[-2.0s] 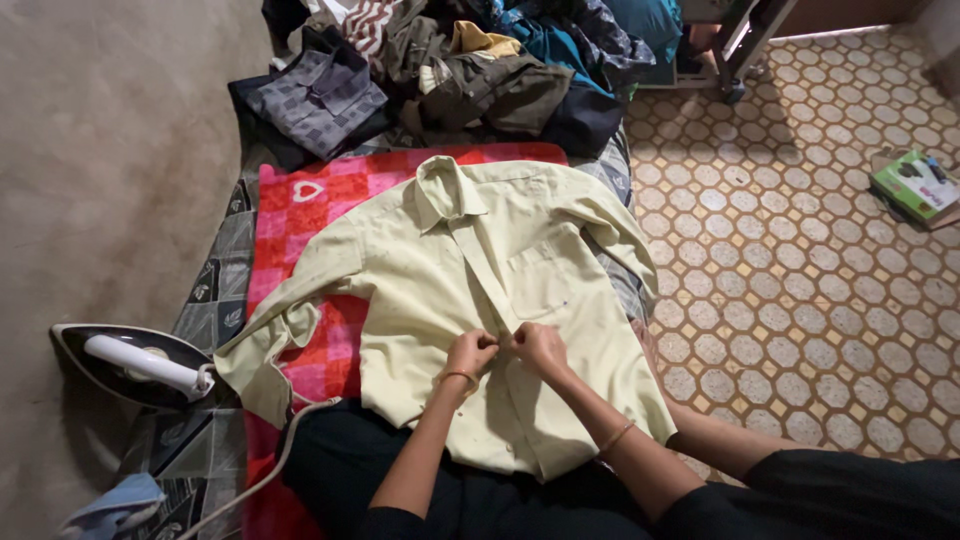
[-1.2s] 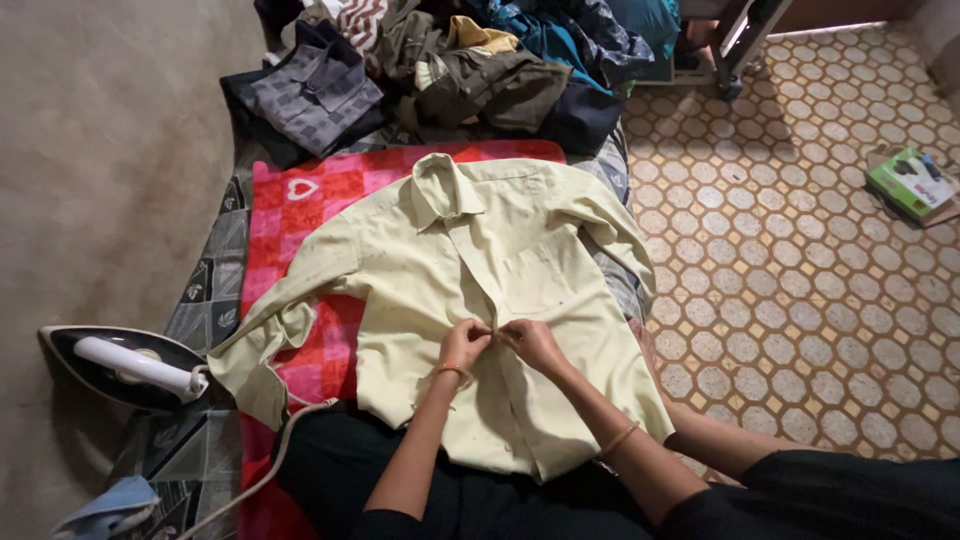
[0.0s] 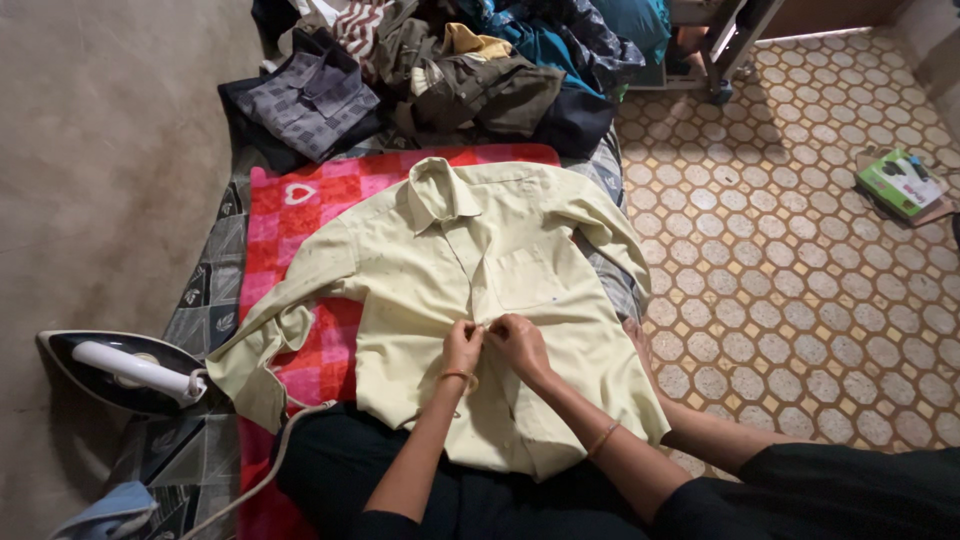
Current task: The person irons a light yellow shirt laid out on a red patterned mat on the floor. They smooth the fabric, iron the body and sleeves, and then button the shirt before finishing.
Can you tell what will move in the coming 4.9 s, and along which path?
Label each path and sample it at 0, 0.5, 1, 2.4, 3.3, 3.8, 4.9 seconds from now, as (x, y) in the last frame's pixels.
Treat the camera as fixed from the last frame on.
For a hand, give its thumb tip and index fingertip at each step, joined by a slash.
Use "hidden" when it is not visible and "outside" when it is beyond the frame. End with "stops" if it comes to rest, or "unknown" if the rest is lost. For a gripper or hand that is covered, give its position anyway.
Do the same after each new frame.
light yellow shirt: (482, 305) (483, 308) (478, 308) (452, 263) (461, 272) stops
left hand: (484, 324)/(476, 323) (489, 335)/(474, 324) (437, 300)/(431, 299) (429, 265)/(411, 234) (471, 376)/(471, 375) (488, 377)/(480, 375) (496, 370)/(493, 366)
right hand: (489, 334)/(497, 330) (498, 334)/(511, 343) (502, 298)/(502, 304) (485, 237)/(486, 204) (489, 389)/(491, 384) (497, 366)/(504, 363) (502, 371)/(509, 365)

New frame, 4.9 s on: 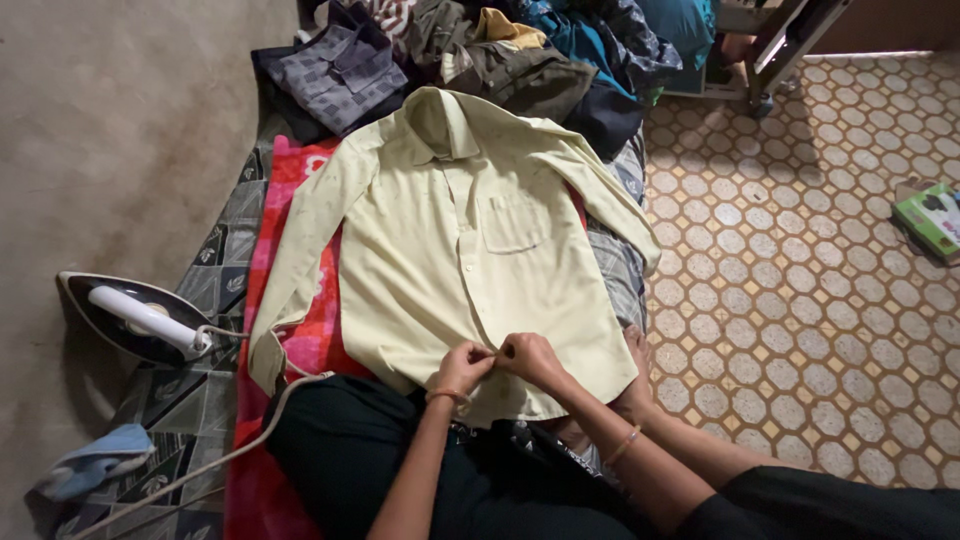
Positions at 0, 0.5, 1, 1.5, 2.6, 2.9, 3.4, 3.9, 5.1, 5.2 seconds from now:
light yellow shirt: (468, 262) (468, 263) (468, 263) (466, 262) (467, 264) (469, 264) (465, 254) (470, 252) (493, 348) (496, 342)
left hand: (492, 358)/(490, 355) (488, 358)/(486, 353) (485, 357)/(480, 352) (484, 353)/(483, 351) (483, 345)/(471, 338) (491, 341)/(478, 333) (367, 310)/(331, 301) (352, 295)/(355, 289) (363, 247)/(347, 226) (355, 254)/(339, 239)
right hand: (499, 360)/(506, 355) (497, 354)/(502, 350) (496, 354)/(498, 351) (497, 358)/(496, 351) (491, 345)/(498, 342) (494, 340)/(503, 343) (576, 272)/(602, 256) (605, 236)/(616, 222) (584, 237)/(586, 215) (583, 227)/(584, 203)

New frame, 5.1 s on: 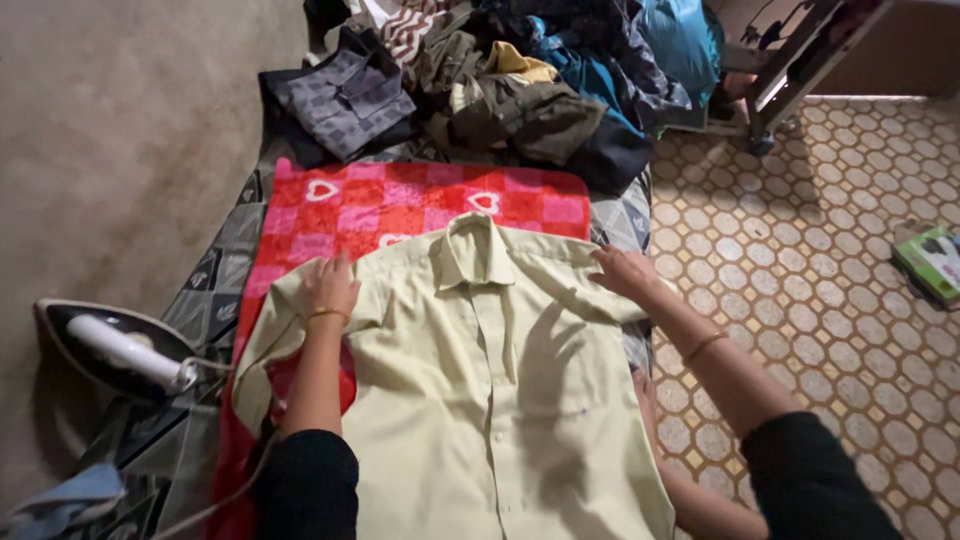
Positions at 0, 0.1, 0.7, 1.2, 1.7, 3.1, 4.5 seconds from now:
light yellow shirt: (492, 390) (496, 386) (492, 366) (472, 315) (479, 324) (467, 334) (475, 318)
black and white clothes iron: (117, 349) (117, 349) (117, 349) (117, 349) (117, 349) outside (265, 300)
left hand: (361, 278)/(345, 256) (351, 284)/(336, 269) (373, 254)/(359, 248) (344, 178)/(329, 164) (390, 299)/(368, 269) outside (319, 334)/(307, 326)
right hand: (590, 278)/(592, 255) (588, 267)/(591, 242) (567, 234)/(571, 225) (545, 167)/(552, 149) (535, 282)/(551, 251) (600, 308)/(612, 290) (316, 375)/(319, 325)

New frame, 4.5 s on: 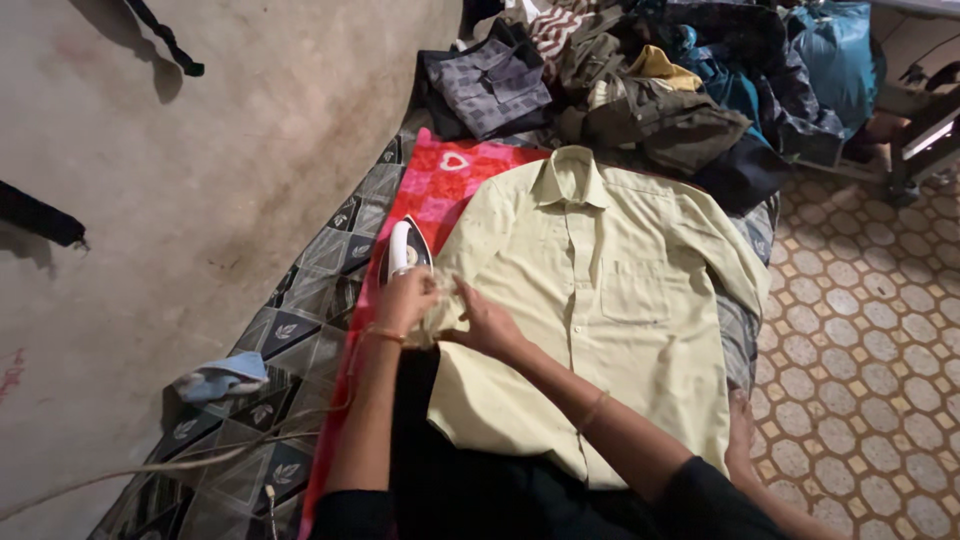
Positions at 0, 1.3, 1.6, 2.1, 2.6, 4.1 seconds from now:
black and white clothes iron: (405, 255) (403, 200) (520, 315) (530, 334) (535, 320) (538, 252)
left hand: (442, 294)/(432, 285) (391, 200)/(383, 200) (528, 290)/(528, 293) (454, 231)/(438, 235) (424, 197)/(418, 193) (463, 238)/(444, 218)
right hand: (443, 324)/(450, 284) (502, 284)/(493, 277) (572, 308)/(560, 306) (527, 329)/(542, 316) (533, 323)/(548, 284) (533, 245)/(541, 217)

